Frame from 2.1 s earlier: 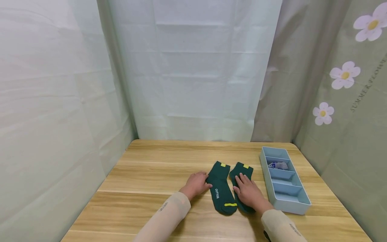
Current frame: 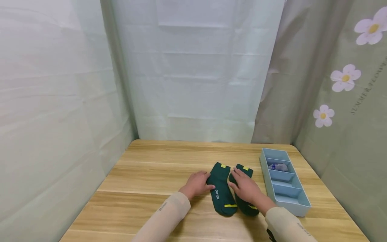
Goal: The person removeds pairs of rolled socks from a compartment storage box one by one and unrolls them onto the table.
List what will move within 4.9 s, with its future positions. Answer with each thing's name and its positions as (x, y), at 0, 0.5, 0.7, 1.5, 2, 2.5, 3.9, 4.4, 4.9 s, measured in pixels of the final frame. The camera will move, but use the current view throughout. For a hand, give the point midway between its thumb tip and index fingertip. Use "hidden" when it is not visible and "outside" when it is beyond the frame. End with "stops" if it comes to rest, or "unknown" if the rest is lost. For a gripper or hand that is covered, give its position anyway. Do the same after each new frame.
left hand: (206, 181) (209, 177) (214, 175) (252, 181) (270, 191) (274, 196) stops
right hand: (224, 178) (243, 166) (255, 163) (279, 161) (279, 164) (275, 166) unknown

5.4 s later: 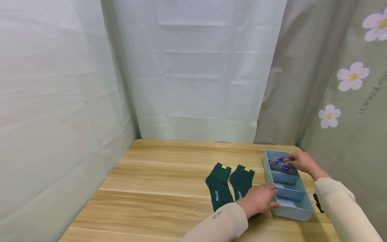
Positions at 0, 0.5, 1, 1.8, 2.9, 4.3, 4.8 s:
pair of grey socks with blue labels: (282, 165) (284, 157) (272, 155) (236, 165) (213, 162) (200, 168) (193, 175)
left hand: (275, 200) (270, 195) (249, 175) (228, 164) (205, 164) (192, 167) (184, 175)
right hand: (281, 164) (282, 156) (269, 154) (232, 162) (214, 162) (198, 168) (191, 175)

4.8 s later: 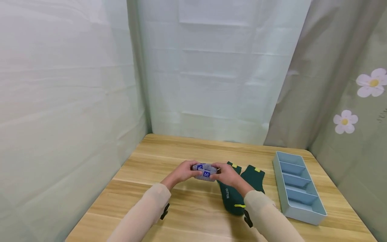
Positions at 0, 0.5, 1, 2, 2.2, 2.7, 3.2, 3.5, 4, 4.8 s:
pair of grey socks with blue labels: (205, 171) (202, 179) (200, 180) (199, 182) (199, 185) stops
left hand: (197, 171) (193, 180) (191, 180) (190, 177) (189, 178) (189, 179) (190, 179) (191, 180) (190, 178) (191, 174)
right hand: (203, 172) (200, 179) (199, 180) (198, 182) (198, 181) (194, 190) (192, 197) stops

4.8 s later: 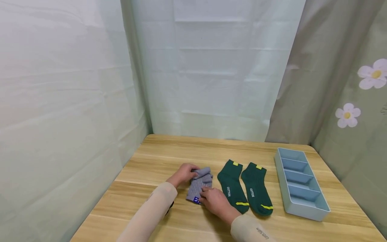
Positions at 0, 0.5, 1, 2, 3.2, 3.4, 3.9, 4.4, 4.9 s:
left hand: (192, 173) (192, 172) (191, 170) (188, 163) (188, 153) (188, 158) (194, 164) stops

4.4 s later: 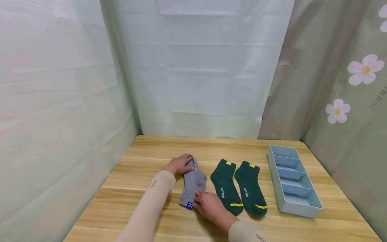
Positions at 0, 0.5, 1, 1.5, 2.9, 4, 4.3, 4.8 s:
pair of grey socks with blue labels: (193, 180) (193, 180) (190, 178) (187, 177) (184, 174) stops
left hand: (186, 163) (184, 163) (171, 165) (165, 168) (157, 175) (153, 182) (154, 176) (156, 183)
right hand: (186, 204) (187, 205) (189, 201) (191, 195) (187, 195) (190, 183) (186, 183) (189, 182)

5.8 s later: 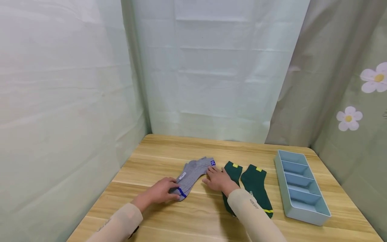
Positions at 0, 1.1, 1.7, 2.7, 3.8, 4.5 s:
pair of grey socks with blue labels: (192, 174) (195, 177) (200, 180) (204, 182) stops
left hand: (172, 192) (180, 181) (185, 184) (192, 180) (188, 172) (189, 173)
right hand: (198, 176) (187, 190) (195, 192) (198, 196) (204, 190) (205, 194)

